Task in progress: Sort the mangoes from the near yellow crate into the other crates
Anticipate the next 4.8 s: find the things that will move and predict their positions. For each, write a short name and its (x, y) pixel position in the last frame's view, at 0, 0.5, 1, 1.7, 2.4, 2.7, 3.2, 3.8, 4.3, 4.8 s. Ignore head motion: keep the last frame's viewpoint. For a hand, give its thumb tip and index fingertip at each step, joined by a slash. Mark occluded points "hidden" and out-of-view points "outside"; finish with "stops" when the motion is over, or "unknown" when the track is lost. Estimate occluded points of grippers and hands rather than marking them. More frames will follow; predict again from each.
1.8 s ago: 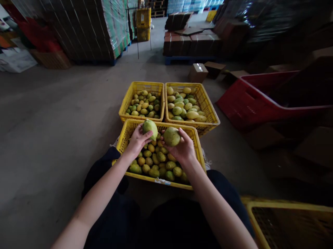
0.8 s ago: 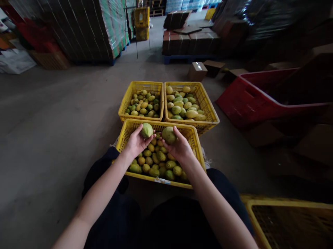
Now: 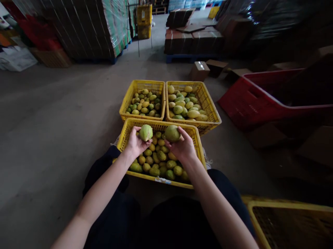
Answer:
small bright green mango: (146, 133) (148, 132) (145, 132) (153, 131) (153, 133) (153, 131) (151, 132) (146, 135) (141, 136) (142, 135)
large olive-green mango: (173, 134) (174, 133) (173, 137) (174, 133) (170, 134) (169, 130) (166, 136) (166, 134) (168, 138) (166, 138)
left hand: (141, 127)/(150, 128) (146, 125)/(153, 125) (142, 124)/(155, 128) (160, 135)/(156, 124) (161, 141)/(158, 127) (160, 135)/(156, 125) (148, 123)/(154, 128) (145, 124)/(152, 128) (139, 128)/(146, 129) (139, 129)/(147, 130)
right hand: (177, 127)/(174, 129) (175, 127)/(174, 128) (175, 128)/(168, 131) (166, 133)/(171, 130) (161, 141)/(174, 128) (164, 137)/(171, 124) (169, 133)/(167, 133) (168, 132)/(163, 129) (170, 131)/(162, 135) (166, 132)/(165, 133)

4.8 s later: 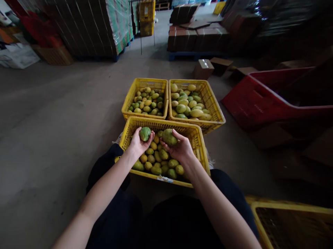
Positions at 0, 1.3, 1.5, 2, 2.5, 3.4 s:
large olive-green mango: (170, 137) (179, 134) (177, 134) (171, 135) (177, 139) (175, 142)
left hand: (142, 127)/(150, 128) (142, 127)/(149, 128) (143, 126)/(150, 126) (142, 123)/(150, 118) (146, 127)/(151, 118) (148, 128)/(153, 120)
right hand: (170, 131)/(168, 132) (180, 128)/(177, 130) (173, 130)/(174, 129) (173, 130)/(169, 126) (183, 130)/(177, 128) (179, 133)/(174, 131)

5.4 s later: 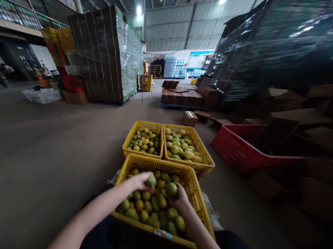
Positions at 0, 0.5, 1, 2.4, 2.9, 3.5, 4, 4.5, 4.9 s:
large olive-green mango: (172, 190) (177, 209) (194, 152) (193, 145) stops
large pale yellow-green mango: hidden hidden hidden hidden hidden hidden hidden (171, 193) (188, 192)
left hand: (148, 169)/(140, 164) (144, 200)/(141, 198) (140, 193)/(138, 187) (155, 211)/(152, 197) (158, 211)/(153, 199) (154, 209)/(152, 196) (155, 206)/(152, 201) (170, 178)/(166, 177) (139, 190)/(138, 187)
right hand: (172, 181)/(172, 184) (180, 199)/(180, 201) (199, 155)/(195, 155) (199, 184)/(195, 177) (198, 184)/(195, 179) (201, 185)/(198, 179) (197, 182)/(194, 176) (176, 177)/(170, 180) (191, 179)/(184, 180)

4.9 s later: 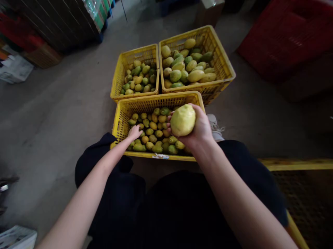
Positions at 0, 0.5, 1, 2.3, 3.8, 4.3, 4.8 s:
large pale yellow-green mango: (183, 120) (198, 115) (175, 117) (151, 119) (151, 119) (156, 119) (149, 116)
small yellow mango: hidden (140, 127) (128, 114) (136, 120) (140, 120) (140, 118) (136, 119)
left hand: (142, 131)/(141, 129) (144, 129)/(142, 126) (123, 105)/(129, 110) (130, 107)/(142, 108) (138, 107)/(141, 110) (134, 111)/(140, 112) (130, 109)/(136, 109)
right hand: (188, 104)/(176, 108) (205, 95)/(192, 102) (184, 100)/(175, 105) (152, 108)/(151, 110) (152, 108)/(150, 110) (157, 110)/(155, 112) (150, 109)/(147, 110)

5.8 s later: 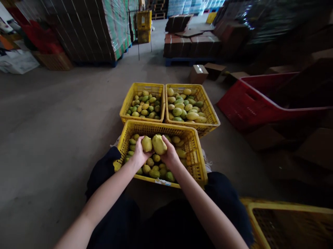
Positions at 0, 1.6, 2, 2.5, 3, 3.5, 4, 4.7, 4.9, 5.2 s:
large pale yellow-green mango: (159, 145) (163, 146) (165, 144) (173, 140) (179, 135) (175, 137) (169, 140) (171, 136) (171, 134) (168, 135)
small yellow mango: (147, 144) (148, 141) (149, 140) (145, 138) (146, 135) (147, 132) (150, 134) (152, 132) (153, 132) (155, 131)
left hand: (145, 135)/(148, 137) (147, 132)/(150, 134) (144, 132)/(152, 132) (143, 131)/(147, 133) (141, 130)/(147, 130) (143, 126)/(149, 127) (146, 130)/(153, 128) (156, 133)/(149, 127) (159, 136)/(152, 127) (154, 131)/(152, 126)
right hand: (162, 135)/(158, 138) (166, 134)/(161, 137) (169, 136)/(162, 136) (175, 132)/(173, 132) (185, 128)/(182, 129) (176, 130)/(172, 132) (173, 133)/(169, 134) (172, 132)/(179, 132) (165, 137)/(176, 130) (167, 135)/(171, 131)

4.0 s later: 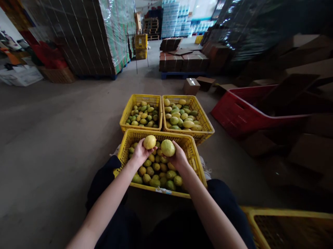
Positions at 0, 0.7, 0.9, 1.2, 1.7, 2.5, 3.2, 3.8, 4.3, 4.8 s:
large pale yellow-green mango: (168, 148) (169, 143) (169, 142) (166, 143) (165, 145) (156, 152) (186, 141) (175, 144) (157, 183) hidden
small yellow mango: (149, 142) (151, 140) (152, 140) (154, 139) (153, 145) (144, 149) (160, 186) hidden hidden hidden
left hand: (145, 139)/(152, 136) (155, 141)/(148, 135) (157, 143)/(151, 135) (153, 139)/(151, 134) (149, 138)/(155, 138) (140, 139)/(146, 137) (172, 179)/(169, 172) (146, 137)/(150, 139) (145, 162)/(144, 159) (138, 155)/(137, 153)
right hand: (171, 141)/(167, 142) (169, 140)/(176, 139) (163, 144)/(173, 138) (165, 143)/(169, 139) (166, 140)/(164, 140) (155, 146)/(152, 147) (189, 134)/(184, 134) (176, 138)/(172, 138) (150, 179)/(156, 180) (190, 114)/(188, 115)

